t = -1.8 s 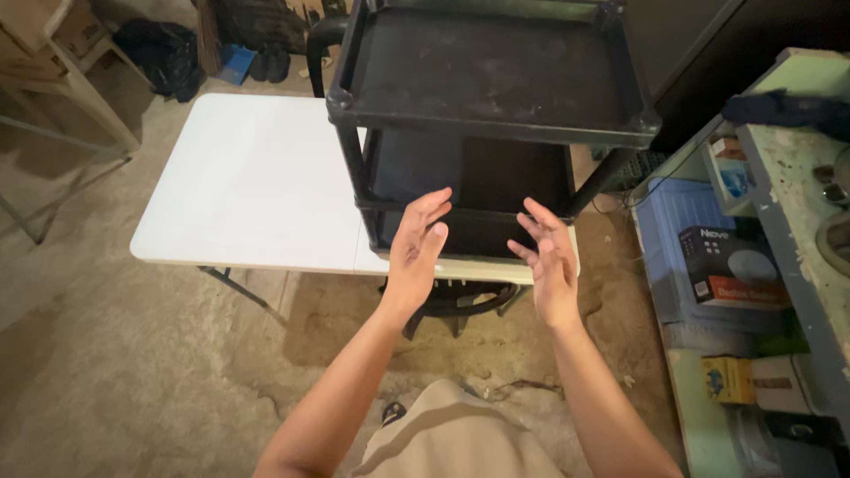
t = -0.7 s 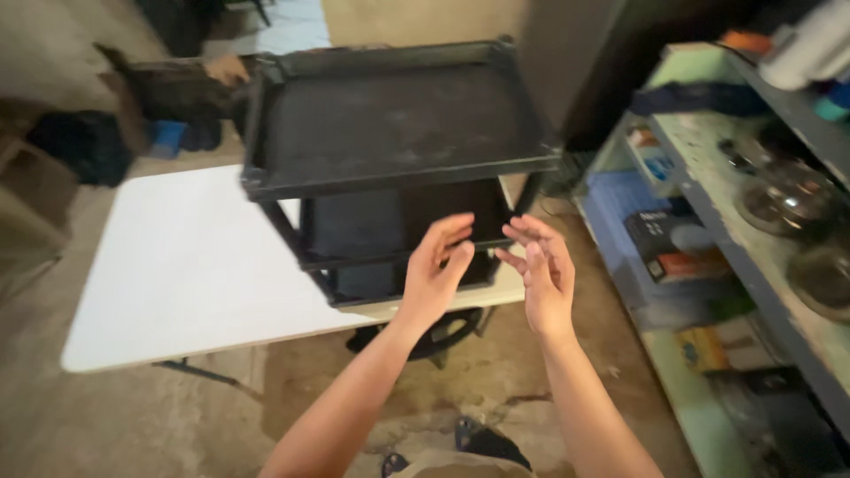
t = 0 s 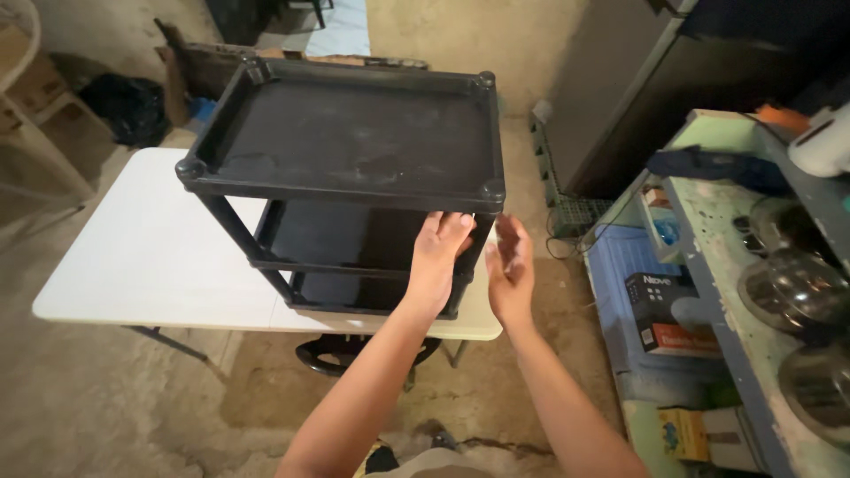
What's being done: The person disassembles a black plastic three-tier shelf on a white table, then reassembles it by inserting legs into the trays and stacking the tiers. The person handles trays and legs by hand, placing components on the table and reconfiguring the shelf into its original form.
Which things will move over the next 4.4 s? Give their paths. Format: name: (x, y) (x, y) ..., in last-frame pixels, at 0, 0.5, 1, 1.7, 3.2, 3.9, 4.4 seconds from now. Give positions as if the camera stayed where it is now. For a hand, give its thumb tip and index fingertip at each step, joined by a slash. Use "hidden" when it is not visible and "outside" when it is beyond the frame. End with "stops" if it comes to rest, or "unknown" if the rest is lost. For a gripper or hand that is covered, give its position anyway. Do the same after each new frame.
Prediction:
black plastic shelf unit: (359, 223) (359, 238) (361, 241) (354, 242) (385, 204) stops
black plastic tray: (352, 135) (350, 149) (357, 149) (353, 147) (259, 208) (243, 195) (244, 196)
black plastic shelf leg: (478, 242) (484, 252) (491, 253) (472, 260) (273, 240) (262, 251) (258, 253)
left hand: (465, 220)/(462, 208) (461, 197)/(456, 193) (460, 202)/(454, 188) (443, 206)/(430, 195) (213, 249)/(237, 248) (214, 229)/(205, 241) (212, 227)/(203, 247)
right hand: (491, 248)/(510, 218) (468, 222)/(470, 224) (472, 221)/(472, 228) (459, 235)/(463, 231) (245, 249)/(247, 235) (227, 263)/(233, 251) (225, 254)/(227, 252)

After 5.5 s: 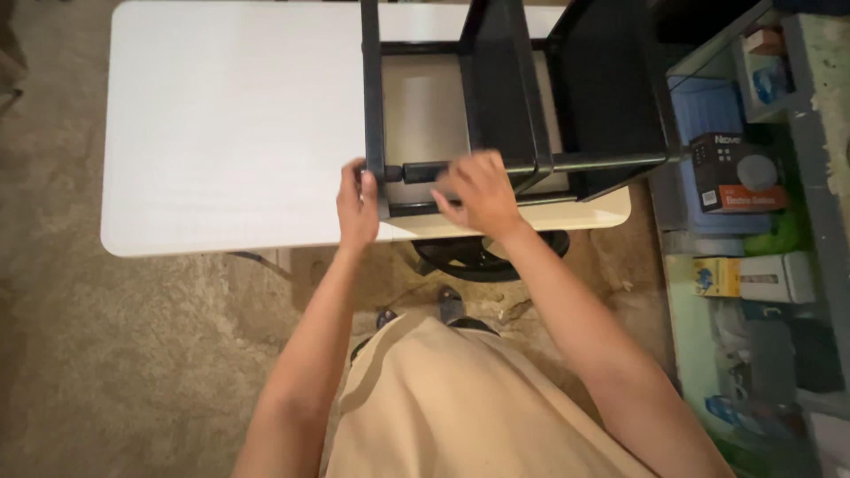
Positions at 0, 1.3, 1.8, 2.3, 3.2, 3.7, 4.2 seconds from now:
black plastic shelf unit: (545, 96) (579, 72) (563, 55) (569, 53) (583, 60) (517, 71) (529, 91)
black plastic tray: (373, 93) (353, 74) (345, 86) (339, 91) (344, 95) (322, 98) (334, 105)
black plastic shelf leg: (421, 48) (421, 48) (421, 48) (421, 48) (430, 214) (439, 202) (445, 184)
black plastic shelf leg: (465, 170) (430, 197) stops
black plastic shelf leg: (418, 208) (476, 165) (487, 121) (494, 119) (377, 107) stops
left hand: (371, 170)/(363, 158) (394, 155)/(379, 130) (391, 132)/(332, 87) (354, 119)/(345, 95) (385, 194)/(360, 180) (374, 185)/(334, 148) (370, 170)/(344, 139)
right hand: (438, 193)/(444, 180) (416, 180)/(416, 168) (410, 145)/(410, 137) (439, 152)/(432, 138) (428, 228)/(422, 210) (420, 217)/(413, 203) (388, 198)/(384, 181)

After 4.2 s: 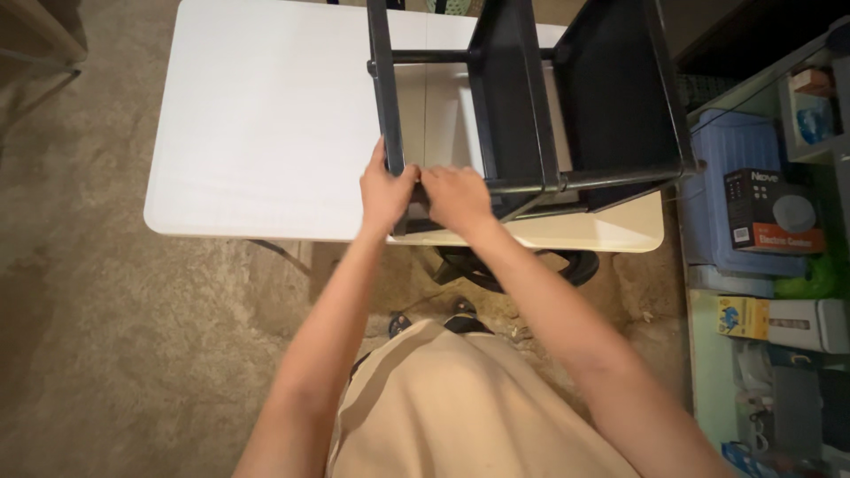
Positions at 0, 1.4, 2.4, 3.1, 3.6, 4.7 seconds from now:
black plastic shelf unit: (564, 106) (624, 119) (639, 80) (568, 75) stops
black plastic tray: (385, 100) (397, 114) (359, 93) (286, 124) (238, 128) (251, 113)
black plastic shelf leg: (425, 226) (472, 225) (528, 122) (493, 119) stops
black plastic shelf leg: (478, 189) outside stops
left hand: (412, 167)/(389, 134) (422, 153)/(400, 133) (376, 122)/(359, 109) (243, 214)/(247, 196) (202, 227)/(178, 203) (350, 143)/(364, 109)
right hand: (426, 196)/(424, 179) (440, 238)/(442, 220) (452, 129)/(460, 118) (355, 164)/(363, 153) (305, 186)/(323, 173) (391, 151)/(385, 130)

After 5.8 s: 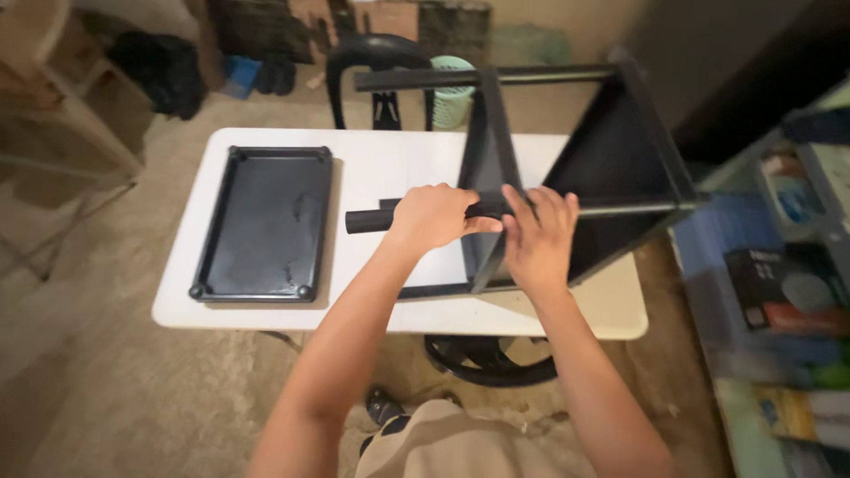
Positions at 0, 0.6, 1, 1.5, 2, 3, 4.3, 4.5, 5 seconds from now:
black plastic shelf unit: (564, 173) (561, 179) (561, 179) (561, 179) (561, 179) (594, 152) (535, 181) stops
black plastic shelf leg: (422, 215) (320, 236) (264, 278) (253, 277) stops
black plastic shelf leg: (418, 80) (418, 80) (418, 80) (418, 80) (418, 80) (455, 83) (300, 218) (269, 254) (256, 263)
left hand: (495, 232)/(463, 214) (340, 272)/(346, 242) (295, 285)/(286, 267) (335, 258)/(338, 236) (466, 102)/(471, 92) (504, 102)/(495, 120) (321, 226)/(327, 211) (282, 255)/(293, 245) (379, 249)/(386, 238)
right hand: (507, 219)/(508, 190) (426, 256)/(416, 245) (309, 307)/(303, 286) (339, 259)/(331, 245) (501, 115)/(511, 84) (511, 108)/(525, 72) (335, 228)/(331, 208) (312, 260)/(304, 242) (393, 248)/(390, 235)

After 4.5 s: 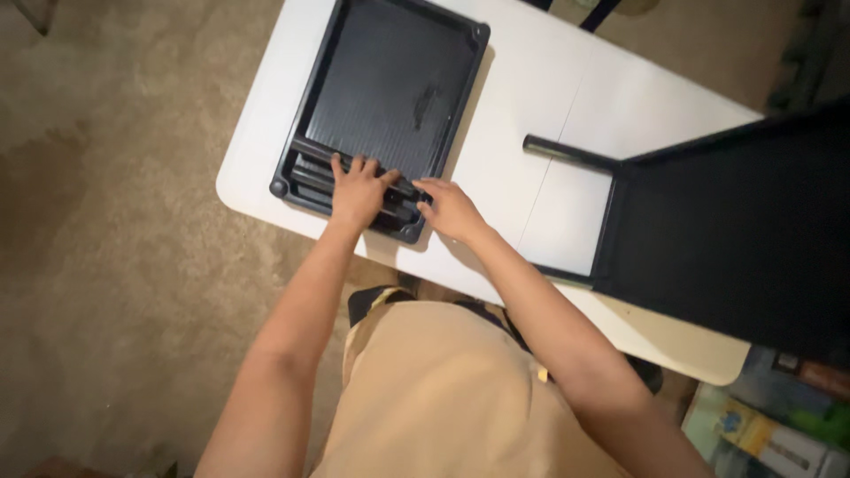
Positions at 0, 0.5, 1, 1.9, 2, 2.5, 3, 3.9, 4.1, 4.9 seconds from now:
black plastic shelf unit: (744, 239) (744, 239) (811, 286) outside outside (837, 244) (813, 187) (813, 187) (813, 187) (816, 248)
black plastic shelf leg: (558, 275) (558, 275) (540, 266) (535, 236) (529, 231) (501, 246) (360, 165) (368, 154) stops
black plastic shelf leg: (571, 154) (571, 154) (571, 154) (571, 154) (571, 154) (571, 154) (571, 154) (571, 154) (571, 154) (585, 130)
left hand: (381, 182)/(395, 170) (510, 230)/(521, 217) (581, 282)/(590, 267) (577, 266)/(565, 254) (568, 258)/(569, 242) (532, 262)/(547, 244) (388, 186)/(411, 169) (532, 168)/(559, 140) (600, 148)/(627, 109) (609, 141)/(621, 127)
right hand: (419, 206)/(414, 179) (531, 240)/(531, 219) (643, 277)/(647, 282) (704, 284)/(740, 278) (688, 275)/(718, 269) (634, 259)/(683, 267) (434, 204)/(429, 196) (571, 168)/(580, 154) (653, 155)/(677, 138) (609, 179)/(645, 154)

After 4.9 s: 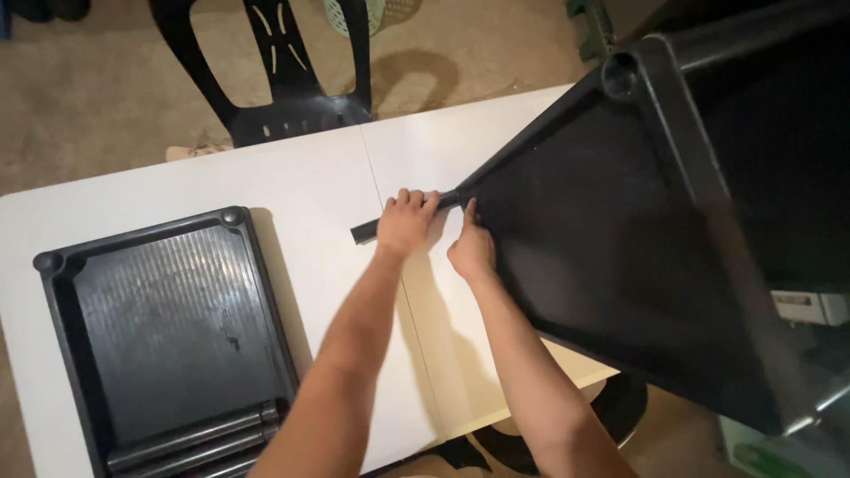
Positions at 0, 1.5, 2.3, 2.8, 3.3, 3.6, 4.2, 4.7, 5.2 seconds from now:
black plastic shelf unit: (677, 226) (589, 215) (589, 215) (589, 215) (650, 134) (629, 123) (619, 114) (576, 170) (537, 174)
black plastic shelf leg: (405, 216) (285, 322) (144, 440) (187, 412) stops
left hand: (434, 215)/(435, 195) (277, 337)/(279, 308) (185, 431)/(169, 403) (514, 431)/(531, 415) (696, 302)/(679, 240) (648, 305)/(649, 240) (585, 293)/(558, 263) (652, 238)/(621, 212) (540, 308)/(512, 282)
right hand: (461, 243)/(477, 199) (361, 284)/(358, 260) (240, 415)/(226, 397) (569, 405)/(568, 395) (754, 297)/(780, 287) (682, 293)/(693, 274) (670, 346)/(692, 360) (574, 348)/(575, 329) (596, 348)/(588, 319)

